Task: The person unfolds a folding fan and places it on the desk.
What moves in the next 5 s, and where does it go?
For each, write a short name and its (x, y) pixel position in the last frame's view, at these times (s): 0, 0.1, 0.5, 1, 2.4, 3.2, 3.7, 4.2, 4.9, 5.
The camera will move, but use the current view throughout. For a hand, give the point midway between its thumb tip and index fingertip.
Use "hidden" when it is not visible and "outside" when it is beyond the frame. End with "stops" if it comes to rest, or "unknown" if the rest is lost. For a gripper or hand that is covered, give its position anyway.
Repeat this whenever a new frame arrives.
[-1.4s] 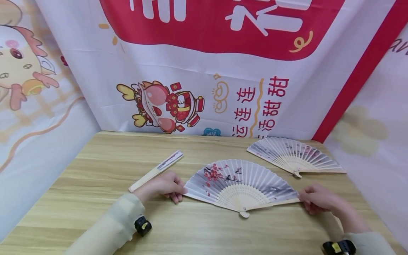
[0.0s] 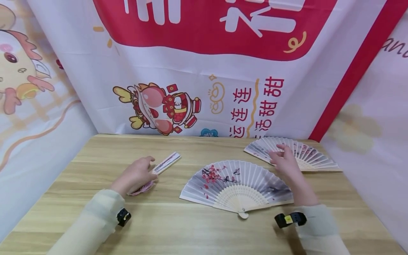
folding fan with pink tassel: (155, 171) (155, 171) (156, 172) (161, 173) (206, 170) (221, 168) stops
left hand: (155, 167) (154, 170) (155, 174) (159, 175) (206, 170) (218, 164) (220, 163) (219, 165) stops
right hand: (270, 147) (265, 148) (248, 149) (227, 153) (217, 153) (228, 148) (226, 148) (224, 150) stops

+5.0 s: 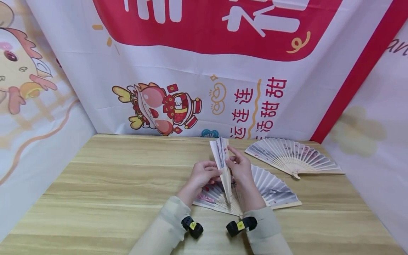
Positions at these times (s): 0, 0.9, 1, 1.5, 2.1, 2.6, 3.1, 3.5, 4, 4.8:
folding fan with pink tassel: (224, 169) (224, 167) (224, 167) (225, 166) (225, 163) (225, 161) (225, 158) (225, 157) stops
left hand: (218, 168) (215, 167) (215, 167) (213, 167) (211, 166) (209, 165) (206, 162) (205, 161) stops
right hand: (224, 152) (228, 153) (229, 153) (232, 153) (236, 154) (240, 153) (246, 153) (248, 153) (251, 154) (255, 154)

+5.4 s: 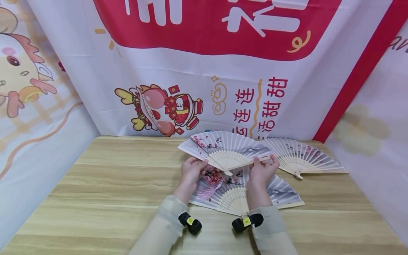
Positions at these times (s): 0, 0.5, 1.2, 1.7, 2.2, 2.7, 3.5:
folding fan with pink tassel: (227, 152) (226, 150) (225, 148) (210, 144) (183, 141) (174, 138) (175, 152)
left hand: (203, 160) (202, 158) (200, 156) (184, 152) (159, 148) (147, 147) (128, 160)
right hand: (260, 155) (263, 156) (263, 155) (249, 150) (224, 144) (214, 145) (208, 157)

